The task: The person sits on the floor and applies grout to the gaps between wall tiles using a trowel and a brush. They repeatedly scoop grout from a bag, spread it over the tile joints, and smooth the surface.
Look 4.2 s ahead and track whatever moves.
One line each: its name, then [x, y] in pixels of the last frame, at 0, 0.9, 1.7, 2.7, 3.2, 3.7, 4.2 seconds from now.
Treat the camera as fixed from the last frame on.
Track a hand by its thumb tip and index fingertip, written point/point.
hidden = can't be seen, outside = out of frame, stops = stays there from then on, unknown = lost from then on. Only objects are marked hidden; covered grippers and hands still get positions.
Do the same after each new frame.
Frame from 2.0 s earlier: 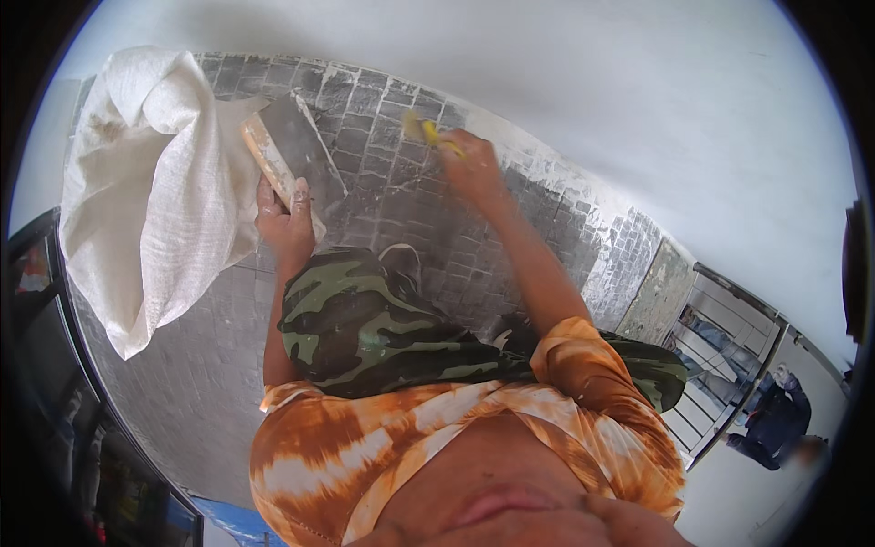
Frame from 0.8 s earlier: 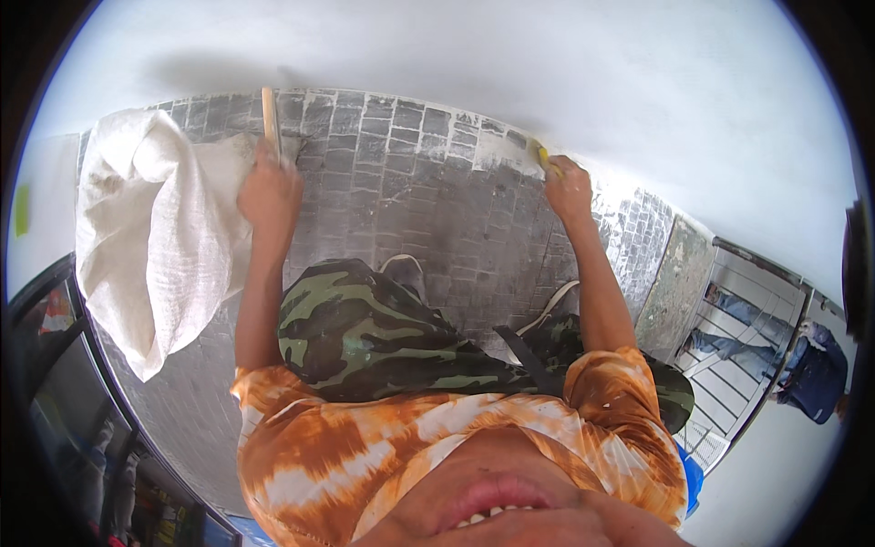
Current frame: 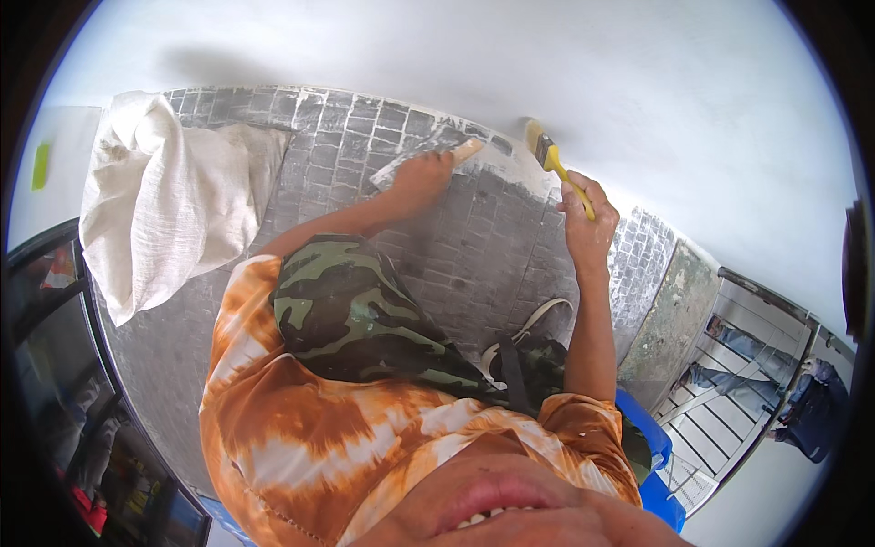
wide metal scraper with wooden handle: [427, 155] [385, 140] [257, 216] [321, 172] [396, 167] [432, 146] [379, 203]
yellow-handled paintbrush: [554, 160] [430, 123] [414, 124] [424, 163] [435, 115] [490, 130] [443, 144]
left hand: [435, 174]/[440, 158] [357, 164]/[362, 148] [238, 216]/[212, 198] [309, 179]/[291, 176] [391, 182]/[371, 170] [419, 174]/[414, 157] [381, 199]/[356, 193]
right hand: [567, 187]/[570, 176] [456, 139]/[448, 124] [416, 124]/[416, 116] [447, 152]/[447, 155] [445, 117]/[446, 115] [505, 135]/[500, 131] [453, 144]/[453, 143]

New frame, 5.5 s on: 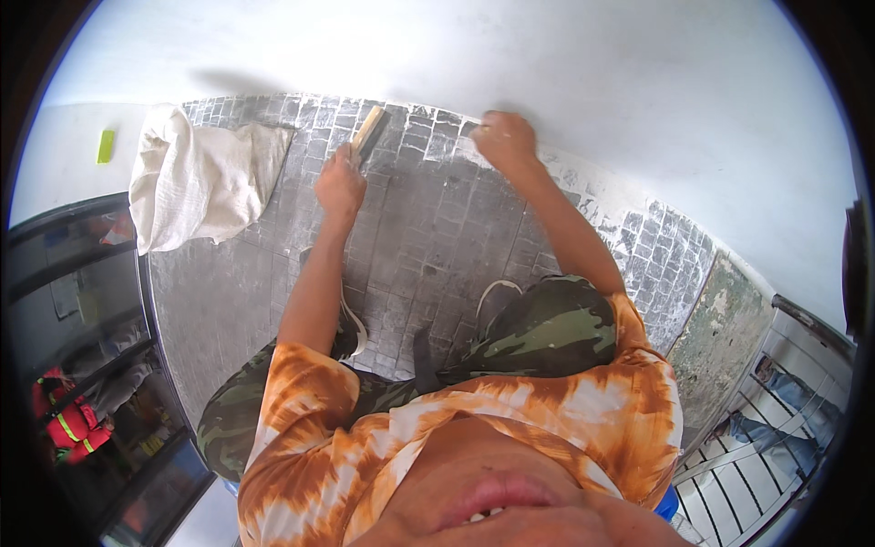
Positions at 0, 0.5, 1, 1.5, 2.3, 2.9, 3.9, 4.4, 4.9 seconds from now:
wide metal scraper with wooden handle: [366, 137] [418, 133] [537, 159] [636, 193] [519, 143] [420, 132] [509, 135] [518, 147] [522, 151]
yellow-handled paintbrush: [477, 130] [582, 155] [648, 242] [649, 283] [625, 198] [610, 181] [625, 214] stops
left hand: [353, 161]/[346, 150] [419, 146]/[420, 138] [503, 161]/[521, 153] [609, 187]/[625, 181] [498, 145]/[507, 134] [403, 144]/[407, 132] [488, 135]/[505, 130] [496, 148]/[515, 142] [501, 149]/[521, 142]
right hand: [481, 131]/[483, 135] [607, 175]/[605, 171] [662, 259]/[660, 256] [660, 307]/[657, 303] [629, 206]/[628, 208] [590, 183]/[594, 188] [629, 232]/[633, 226] stops

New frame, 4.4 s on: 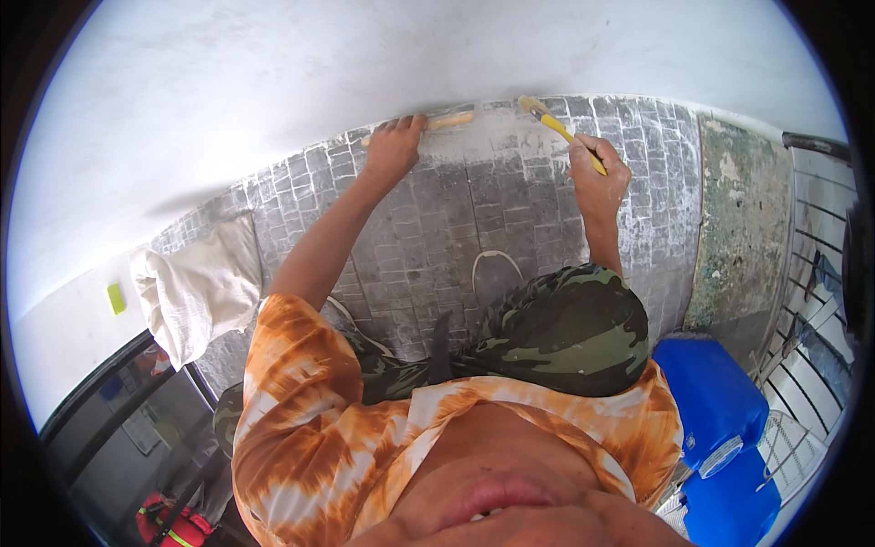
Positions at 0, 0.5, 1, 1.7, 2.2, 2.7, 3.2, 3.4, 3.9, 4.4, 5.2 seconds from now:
wide metal scraper with wooden handle: [427, 126] [435, 126] [365, 132] [297, 189] [353, 155] [350, 155] [374, 146] [374, 146] [371, 149] [405, 144] [321, 184]
yellow-handled paintbrush: [554, 124] [555, 126] [453, 127] [391, 118] [397, 130] [434, 117] [447, 111] [441, 109] [436, 108] [454, 99] [385, 128]
left hand: [408, 138]/[421, 123] [416, 136]/[430, 118] [344, 155]/[349, 137] [303, 208]/[291, 202] [342, 171]/[344, 156] [341, 169]/[347, 151] [361, 160]/[367, 144] [362, 160]/[368, 144] [361, 163]/[366, 146] [413, 153]/[414, 139] [316, 201]/[307, 194]
right hand: [575, 145]/[576, 138] [572, 147]/[574, 137] [445, 138]/[452, 137] [389, 119]/[401, 117] [407, 122]/[410, 121] [449, 111]/[448, 108] [467, 110]/[467, 107] [460, 107]/[461, 104] [456, 106]/[454, 102] [481, 98]/[478, 93] [405, 126]/[402, 126]

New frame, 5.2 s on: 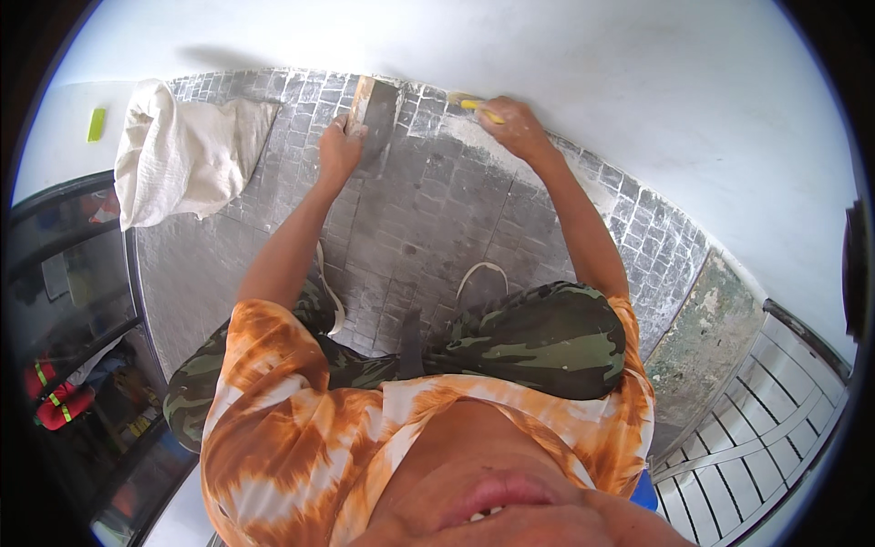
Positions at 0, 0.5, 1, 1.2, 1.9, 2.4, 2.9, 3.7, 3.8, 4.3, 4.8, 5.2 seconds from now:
wide metal scraper with wooden handle: [372, 116] [400, 142] [442, 144] [449, 142] [452, 145] [451, 145] [447, 144] [451, 146] [451, 146] [450, 148] [446, 142] [210, 92]
yellow-handled paintbrush: [473, 105] [458, 119] [610, 190] [556, 165] [490, 125] [488, 137] [479, 154] [479, 130] [475, 140] [518, 152] [534, 164] [555, 179]
left hand: [358, 129]/[352, 118] [382, 138]/[381, 136] [427, 140]/[420, 138] [435, 139]/[427, 138] [436, 142]/[426, 142] [435, 141]/[425, 143] [435, 142]/[426, 144] [436, 143]/[425, 146] [436, 143]/[425, 146] [434, 145]/[425, 148] [424, 143]/[426, 146] [195, 114]/[202, 111]
right hand: [493, 116]/[488, 113] [466, 121]/[474, 121] [602, 191]/[607, 192] [542, 169]/[550, 177] [481, 139]/[490, 135] [493, 155]/[499, 148] [474, 173]/[485, 175] [479, 149]/[483, 142] [484, 153]/[487, 146] [491, 174]/[498, 173] [541, 182]/[542, 175] [568, 182]/[565, 181]

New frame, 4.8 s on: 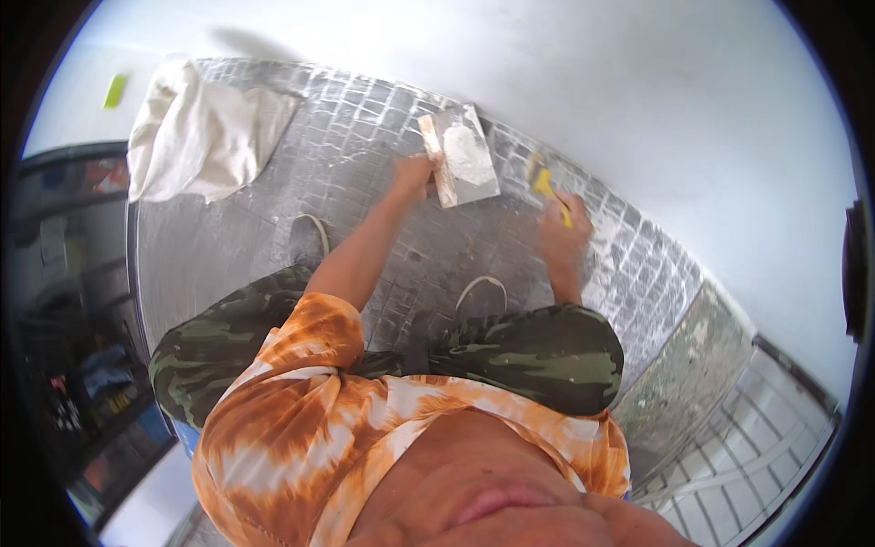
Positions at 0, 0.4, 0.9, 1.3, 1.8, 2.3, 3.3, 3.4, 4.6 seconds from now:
wide metal scraper with wooden handle: [461, 156] [238, 76] [133, 127] [182, 84] [377, 179] [414, 185] [443, 195] [444, 194] [453, 181]
yellow-handled paintbrush: [545, 186] [563, 203] [572, 192] [476, 124] [444, 140] [487, 144] [488, 152] [489, 138] [535, 195]
left hand: [440, 155]/[441, 158] [220, 95]/[227, 94] [131, 145]/[124, 151] [196, 92]/[190, 101] [365, 189]/[365, 186] [402, 190]/[400, 189] [433, 199]/[428, 201] [436, 196]/[431, 199] [443, 182]/[437, 183]
right hand: [550, 204]/[552, 197] [575, 206]/[572, 205] [582, 202]/[581, 196] [489, 131]/[490, 125] [456, 138]/[459, 134] [480, 138]/[483, 131] [485, 139]/[484, 137] [491, 141]/[492, 138] [506, 196]/[514, 198]

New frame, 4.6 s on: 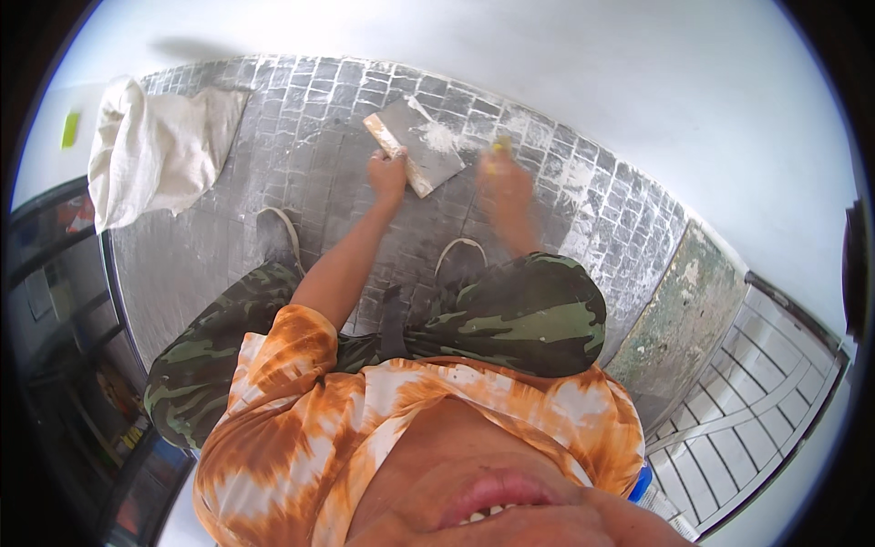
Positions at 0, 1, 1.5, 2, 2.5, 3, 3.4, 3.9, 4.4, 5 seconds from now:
wide metal scraper with wooden handle: [414, 146] [424, 141] [422, 141] [418, 140] [413, 135] [416, 138] [419, 140] [420, 139] [424, 142] [431, 141]
yellow-handled paintbrush: [499, 148] [592, 174] [560, 175] [595, 256] [595, 260] [661, 203] [651, 198] [624, 178] [540, 140] [474, 101]
right hand: [468, 153]/[477, 154] [590, 184]/[584, 176] [553, 192]/[553, 189] [603, 265]/[598, 260] [598, 268]/[596, 260] [669, 214]/[666, 212] [657, 207]/[654, 201] [627, 188]/[622, 183] [545, 143]/[551, 132] [478, 126]/[474, 111]

